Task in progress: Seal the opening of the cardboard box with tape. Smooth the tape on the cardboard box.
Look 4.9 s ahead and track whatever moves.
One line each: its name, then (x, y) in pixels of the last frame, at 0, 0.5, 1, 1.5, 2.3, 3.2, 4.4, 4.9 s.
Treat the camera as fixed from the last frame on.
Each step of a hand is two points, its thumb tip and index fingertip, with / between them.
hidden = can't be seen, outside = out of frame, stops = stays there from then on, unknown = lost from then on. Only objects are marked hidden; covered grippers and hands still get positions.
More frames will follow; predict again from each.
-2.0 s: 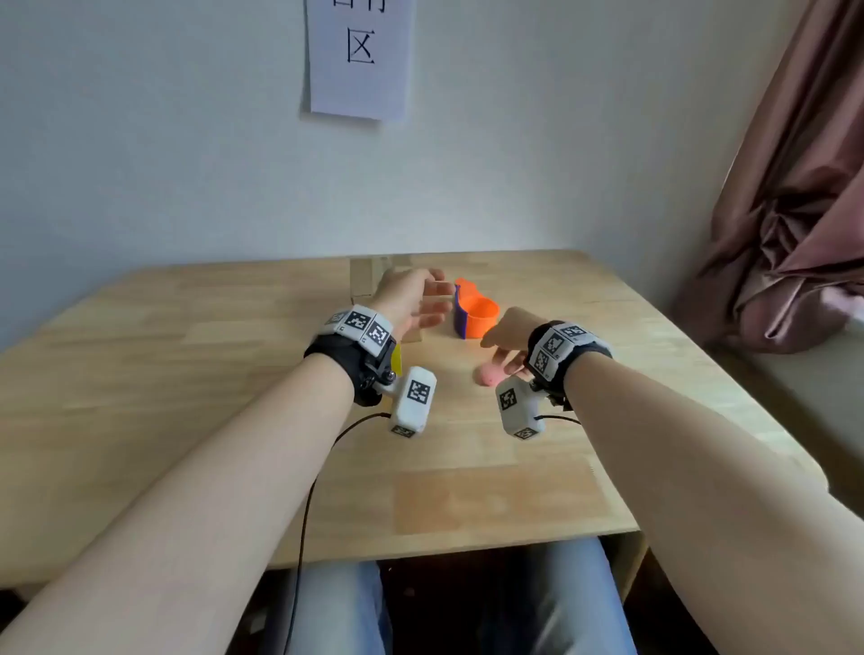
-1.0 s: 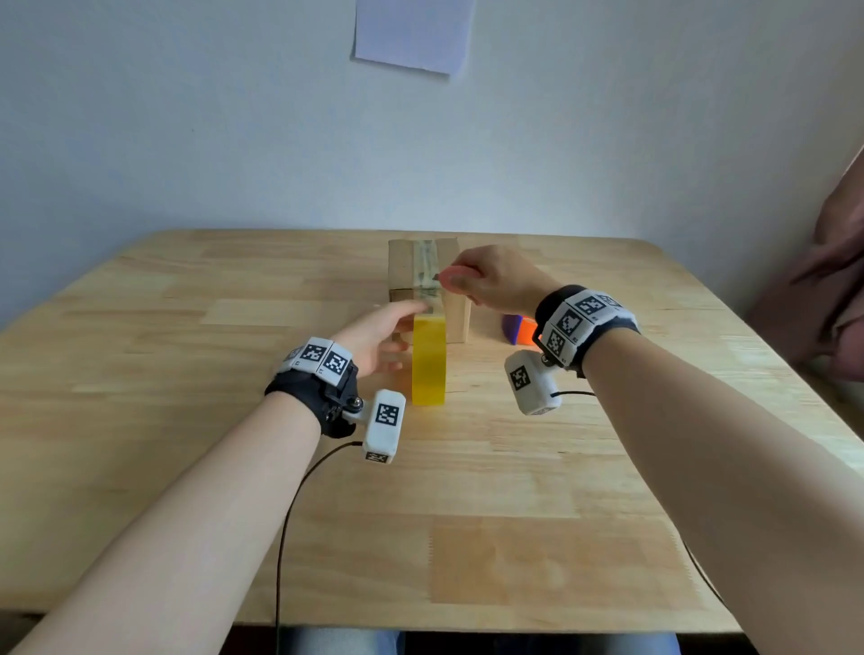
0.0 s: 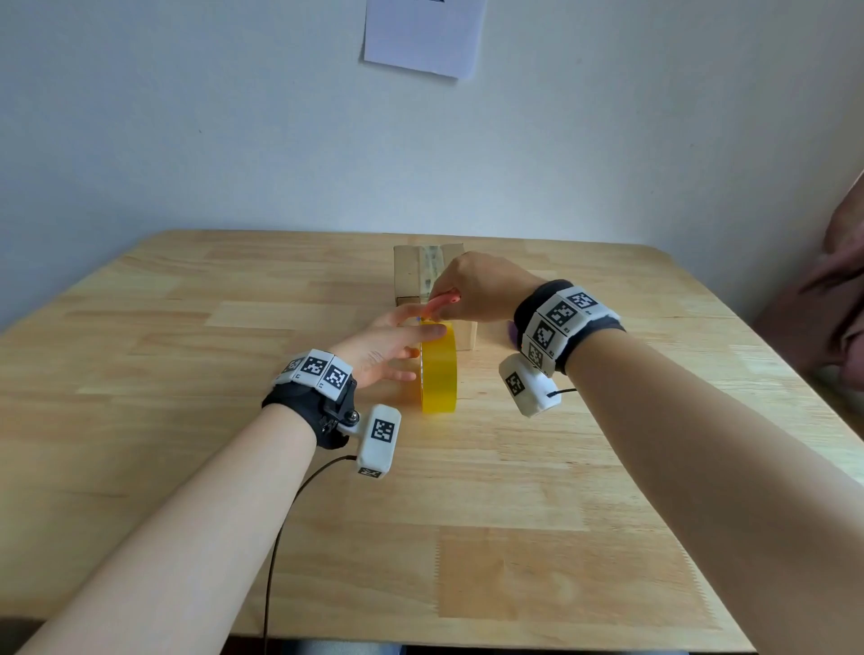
small pink cutter: (441, 303) (447, 302) (436, 306) (449, 299) (456, 306) (518, 398) stops
yellow tape roll: (439, 367) (439, 366) (439, 368) (439, 369) (439, 368) (441, 372) (585, 392) (604, 372)
cardboard box: (427, 286) (427, 286) (427, 286) (427, 286) (427, 286) (427, 286) (428, 298) (438, 300)
left hand: (449, 331)/(438, 313) (450, 333)/(438, 312) (451, 336)/(436, 312) (452, 336)/(436, 314) (451, 334)/(441, 316) (449, 342)/(441, 320) (447, 325)/(441, 335) (438, 329)/(428, 333)
right hand: (429, 309)/(436, 315) (431, 307)/(437, 311) (423, 311)/(429, 314) (434, 305)/(437, 306) (444, 311)/(447, 313) (497, 344)/(522, 368) (551, 359)/(580, 372) (450, 284)/(447, 285)

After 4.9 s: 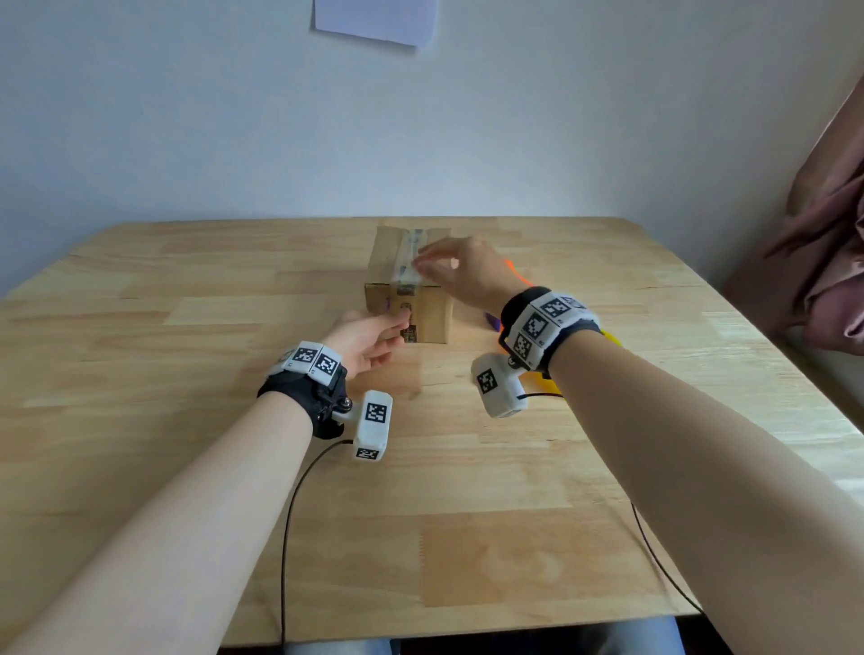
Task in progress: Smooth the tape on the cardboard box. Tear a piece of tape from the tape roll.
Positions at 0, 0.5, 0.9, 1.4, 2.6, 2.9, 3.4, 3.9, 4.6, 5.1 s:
yellow tape roll: (581, 362) (581, 362) (581, 362) (581, 362) (581, 362) (581, 362) (581, 362) (581, 362) (562, 374) (541, 344)
left hand: (411, 314)/(402, 319) (409, 314)/(406, 319) (410, 313)/(407, 319) (407, 321)/(407, 337) (400, 335)/(403, 338) (398, 337)/(402, 338) (396, 337)/(402, 336) (394, 335)/(401, 337) (432, 350)/(444, 346) (494, 319)/(495, 325)
right hand: (421, 266)/(417, 267) (390, 286)/(395, 279) (387, 293)/(398, 286) (388, 292)/(400, 283) (400, 316)/(407, 278) (388, 314)/(408, 281) (384, 286)/(411, 284) (413, 285)/(406, 276) (528, 371)/(544, 330) (514, 294)/(517, 279)

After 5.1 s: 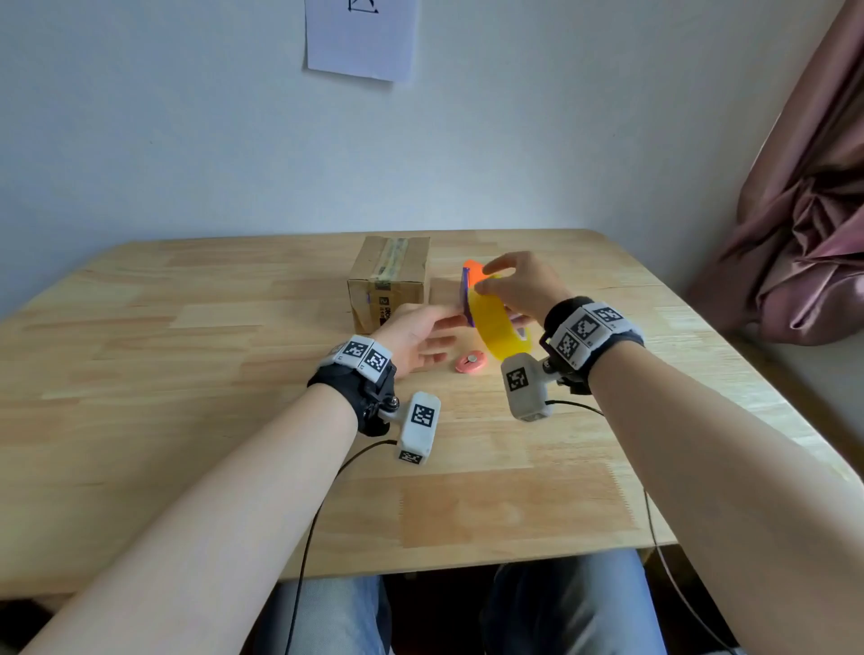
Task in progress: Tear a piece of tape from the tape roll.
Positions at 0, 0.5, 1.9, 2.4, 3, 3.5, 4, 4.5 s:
yellow tape roll: (497, 321) (416, 334) (422, 346) (421, 347) (421, 346) (419, 347) (413, 344) (419, 348)
left hand: (463, 308)/(464, 314) (430, 323)/(430, 319) (448, 318)/(436, 329) (444, 321)/(435, 331) (444, 319)/(437, 330) (447, 326)/(439, 334) (436, 319)/(432, 331) (444, 319)/(438, 327)
right hand: (480, 286)/(482, 274) (421, 310)/(419, 306) (440, 308)/(430, 310) (435, 313)/(430, 311) (432, 311)/(428, 308) (430, 305)/(427, 307) (440, 291)/(434, 293) (429, 306)/(428, 309)

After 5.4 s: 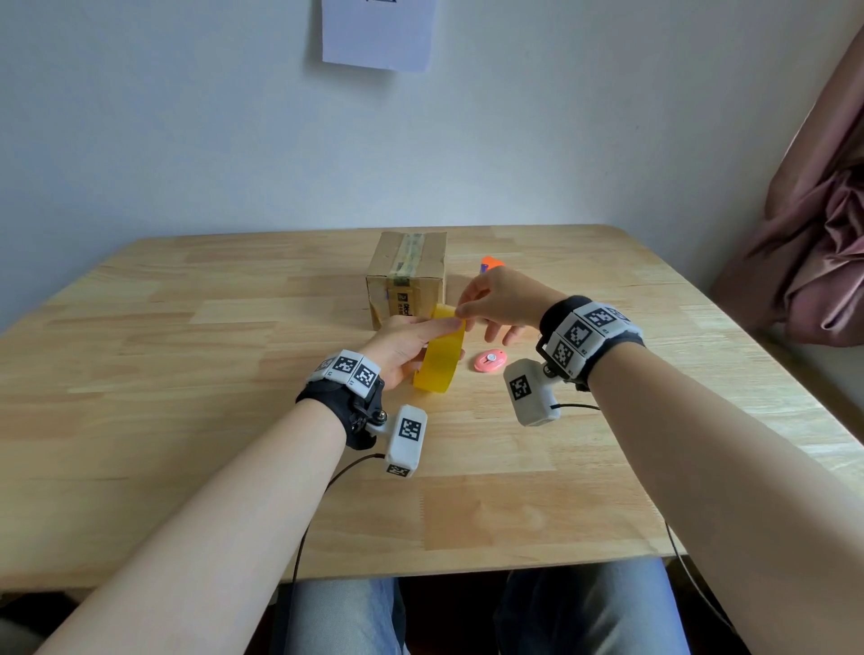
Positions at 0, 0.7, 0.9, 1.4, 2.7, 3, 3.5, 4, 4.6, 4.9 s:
yellow tape roll: (440, 350) (442, 352) (441, 353) (441, 352) (442, 352) (442, 352) (446, 350) (455, 352) stops
left hand: (462, 322)/(455, 326) (472, 329)/(458, 329) (473, 330)/(458, 329) (471, 325)/(457, 326) (466, 320)/(441, 323) (468, 323)/(442, 321) (474, 326)/(451, 326) (484, 324)/(459, 329) (472, 321)/(460, 338) (484, 324)/(465, 337)
right hand: (459, 309)/(461, 316) (462, 319)/(466, 326) (462, 319)/(468, 329) (460, 314)/(466, 322) (464, 315)/(470, 321) (473, 313)/(476, 324) (462, 301)/(486, 318) (488, 320)/(499, 325) (473, 316)/(490, 318) (480, 309)/(487, 312)

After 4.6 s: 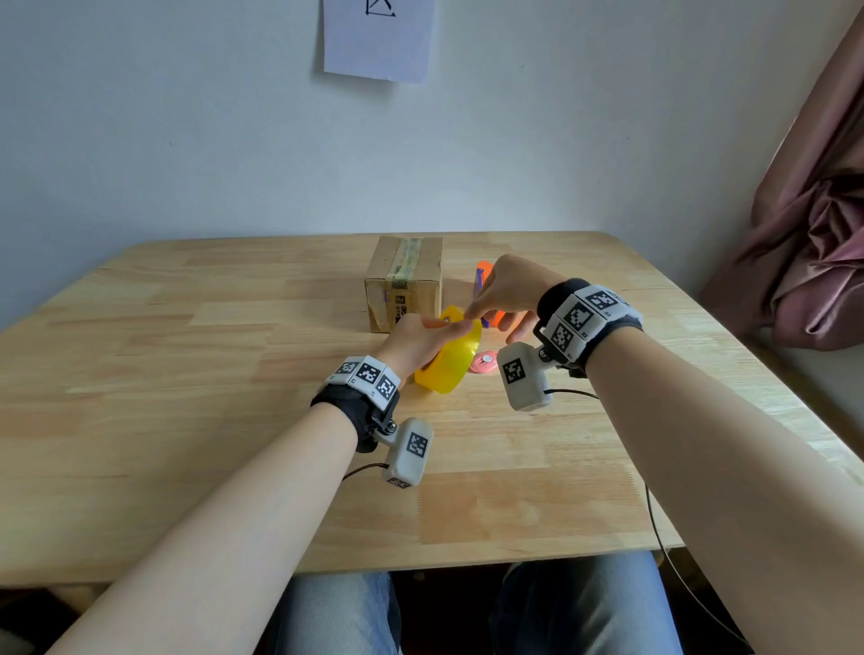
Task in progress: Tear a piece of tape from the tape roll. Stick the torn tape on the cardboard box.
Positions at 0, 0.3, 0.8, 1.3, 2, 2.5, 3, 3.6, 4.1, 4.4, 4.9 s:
left hand: (468, 322)/(457, 339) (480, 325)/(461, 338) (475, 328)/(447, 337) (475, 317)/(455, 335) (479, 321)/(459, 338) (458, 313)/(445, 333) (457, 310)/(428, 319) (447, 298)/(443, 285) (446, 294)/(444, 296) (446, 292)/(443, 301) (438, 291)/(438, 292)
right hand: (470, 318)/(486, 320) (476, 311)/(482, 313) (439, 263)/(445, 263) (463, 308)/(483, 317) (467, 296)/(466, 297) (440, 281)/(445, 287) (445, 278)/(449, 284) (451, 278)/(454, 288) (448, 278)/(453, 286) (460, 270)/(475, 249) (446, 301)/(449, 295)

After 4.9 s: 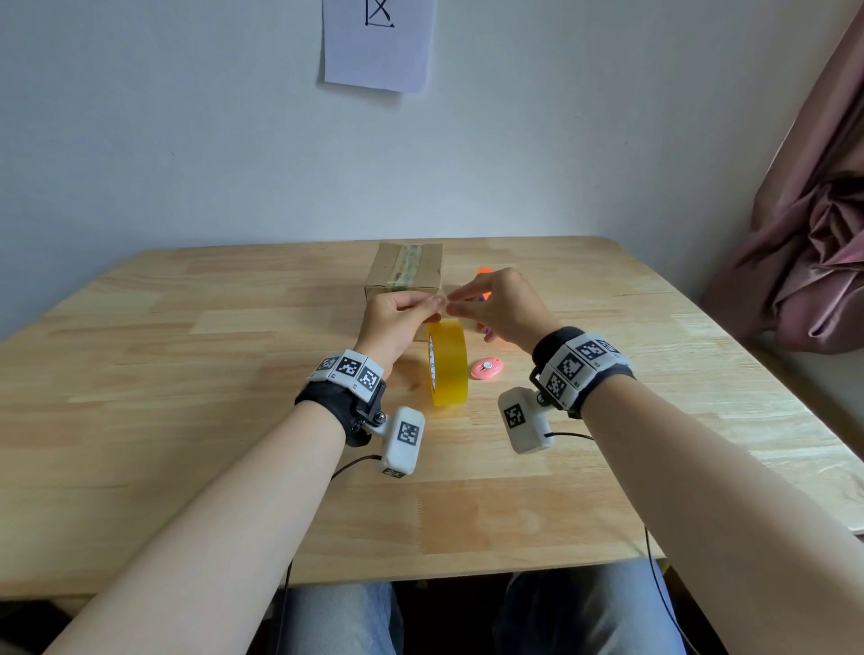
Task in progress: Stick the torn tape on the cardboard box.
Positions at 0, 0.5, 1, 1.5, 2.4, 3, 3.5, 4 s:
yellow tape roll: (448, 362) (448, 360) (445, 363) (444, 362) (447, 361) (446, 367) (453, 357) (557, 342)
left hand: (438, 298)/(438, 300) (430, 294)/(426, 291) (429, 295)/(440, 301) (437, 295)/(438, 297) (446, 331)/(442, 339) (441, 347)/(444, 350) (443, 365)/(454, 341) (433, 296)/(441, 282)
right hand: (446, 308)/(449, 302) (444, 304)/(448, 308) (440, 303)/(446, 308) (444, 300)/(446, 307) (447, 298)/(447, 308) (440, 321)/(454, 325) (436, 325)/(471, 328) (526, 325)/(552, 323)

